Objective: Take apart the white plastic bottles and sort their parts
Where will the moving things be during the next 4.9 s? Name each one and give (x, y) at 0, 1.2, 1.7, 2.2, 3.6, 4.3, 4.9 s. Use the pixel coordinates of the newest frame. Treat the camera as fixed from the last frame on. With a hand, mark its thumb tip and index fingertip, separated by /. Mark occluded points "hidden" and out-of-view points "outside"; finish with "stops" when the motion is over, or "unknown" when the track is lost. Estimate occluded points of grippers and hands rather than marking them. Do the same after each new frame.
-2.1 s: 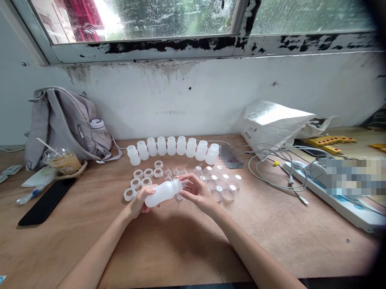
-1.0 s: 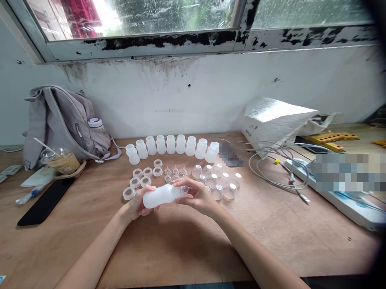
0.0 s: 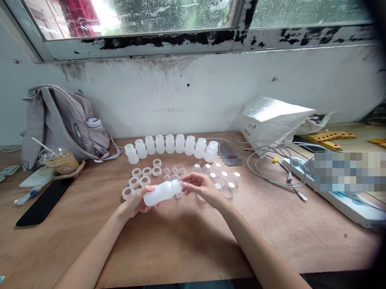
white plastic bottle: (159, 194) (160, 194) (162, 196) (162, 191) (155, 186) stops
white collar with clear teat: (177, 186) (178, 186) (180, 189) (180, 188) (173, 175) stops
clear dome cap: hidden hidden hidden hidden (205, 195) (198, 186) (194, 170)
left hand: (155, 186)/(164, 190) (156, 186)/(164, 191) (161, 192)/(166, 193) (164, 196)/(163, 189) (159, 192)/(153, 180) (159, 188)/(152, 180) (159, 188)/(155, 181)
right hand: (183, 184)/(182, 182) (184, 181)/(184, 177) (179, 186)/(177, 182) (177, 191)/(176, 181) (197, 180)/(199, 180) (192, 186)/(192, 181) (196, 173)/(196, 170)

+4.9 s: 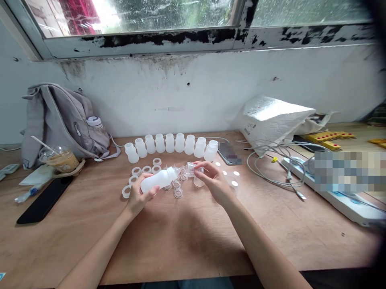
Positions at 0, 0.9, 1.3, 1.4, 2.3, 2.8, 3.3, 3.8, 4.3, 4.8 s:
white plastic bottle: (155, 182) (156, 186) (158, 187) (158, 187) (163, 194) (166, 199) (165, 203) (164, 207) (163, 206) (167, 203)
white collar with clear teat: (173, 173) (175, 180) (176, 181) (176, 181) (182, 190) (185, 196) (185, 201) (184, 205) (183, 206) (185, 198)
clear dome cap: (194, 169) (184, 179) (185, 180) (185, 180) (192, 188) (196, 197) (194, 200) (192, 205) (192, 206) (193, 198)
left hand: (159, 186)/(154, 180) (155, 185)/(156, 187) (155, 182)/(157, 189) (154, 181)/(159, 188) (162, 191)/(161, 195) (165, 201)/(163, 198) (164, 202)/(162, 201) (161, 204)/(161, 203) (158, 199)/(160, 202) (167, 202)/(166, 206)
right hand: (196, 171)/(195, 169) (186, 181)/(181, 173) (186, 185)/(184, 175) (186, 186)/(185, 175) (191, 177)/(182, 184) (188, 173)/(181, 188) (186, 180)/(182, 192) (185, 185)/(182, 196) (181, 188)/(180, 196) (182, 182)/(181, 191)

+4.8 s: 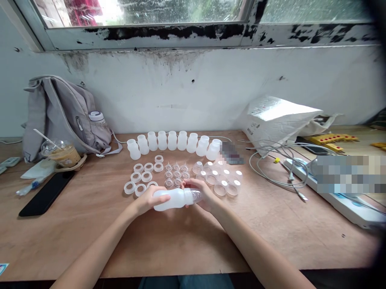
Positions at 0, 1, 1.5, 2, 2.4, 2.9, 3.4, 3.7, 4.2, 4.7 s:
white plastic bottle: (169, 200) (122, 159) (124, 159) (126, 161) stops
white collar with clear teat: (189, 196) (117, 149) (119, 149) stops
clear dome cap: (197, 196) (115, 146) (118, 146) stops
white screw ring: (153, 185) (153, 185) (153, 185) (153, 185) (156, 185) (160, 185) (170, 189) (169, 188) (171, 187) (174, 191)
left hand: (170, 199)/(169, 203) (132, 164)/(126, 163) (134, 164)/(118, 155) (162, 189)/(166, 179) (163, 187)/(166, 183) (162, 185)/(163, 181) (175, 192)/(175, 183) (173, 191)/(173, 182) (172, 187)/(172, 180) (170, 186)/(175, 182)
right hand: (185, 180)/(184, 189) (180, 182)/(182, 182) (178, 181)/(180, 187) (180, 194)/(178, 188) (179, 194)/(178, 188) (178, 190)/(181, 189) (179, 191)/(176, 185) (175, 190)/(175, 186) (173, 190)/(173, 181) (173, 188)/(175, 188)

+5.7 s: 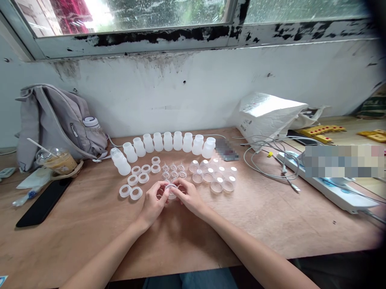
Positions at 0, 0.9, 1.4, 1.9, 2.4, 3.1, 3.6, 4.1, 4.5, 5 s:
left hand: (169, 189)/(171, 186) (169, 190)/(167, 190) (168, 188)/(166, 185) (168, 191)/(168, 192) (169, 194)/(166, 196) (167, 189)/(168, 188) (167, 190)/(167, 193) (167, 190)/(165, 194) (168, 191)/(165, 196) (168, 190)/(168, 191)

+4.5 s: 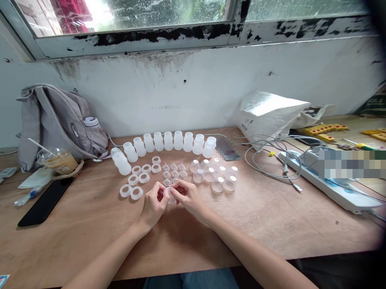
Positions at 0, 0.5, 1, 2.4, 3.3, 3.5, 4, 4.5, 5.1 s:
left hand: (168, 191)/(165, 196) (169, 190)/(169, 191) (171, 192)/(171, 190) (173, 197)/(176, 190) (167, 193)/(171, 189) (169, 194)/(170, 188) (165, 192)/(166, 184) (168, 196)/(174, 185) (172, 191)/(171, 189)
right hand: (170, 189)/(170, 193) (171, 188)/(170, 190) (172, 192)/(172, 190) (179, 193)/(179, 190) (174, 192)/(175, 192) (174, 192)/(174, 191) (171, 195)/(170, 188) (174, 183)/(179, 186) (172, 185)/(176, 189)

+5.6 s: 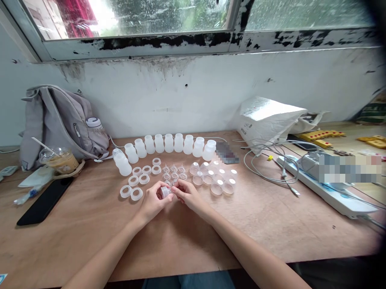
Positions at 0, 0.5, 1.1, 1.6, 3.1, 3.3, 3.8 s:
white screw ring: (164, 192) (167, 192) (170, 185) (171, 186) (180, 183) (182, 181) (183, 180)
clear silicone teat: (169, 190) (172, 190) (176, 184) (176, 184) (184, 182) stops
white plastic bottle: (131, 153) (131, 153) (131, 153) (132, 154) (162, 182) (165, 181) (172, 185)
left hand: (172, 195)/(169, 191) (173, 195)/(170, 185) (141, 162)/(141, 155) (132, 149)/(130, 147) (170, 184)/(158, 170) (171, 185)/(165, 170) (170, 188)/(174, 177)
right hand: (172, 187)/(176, 193) (174, 186)/(178, 191) (178, 182)/(182, 185) (177, 181)/(181, 184) (187, 176)/(188, 181) stops

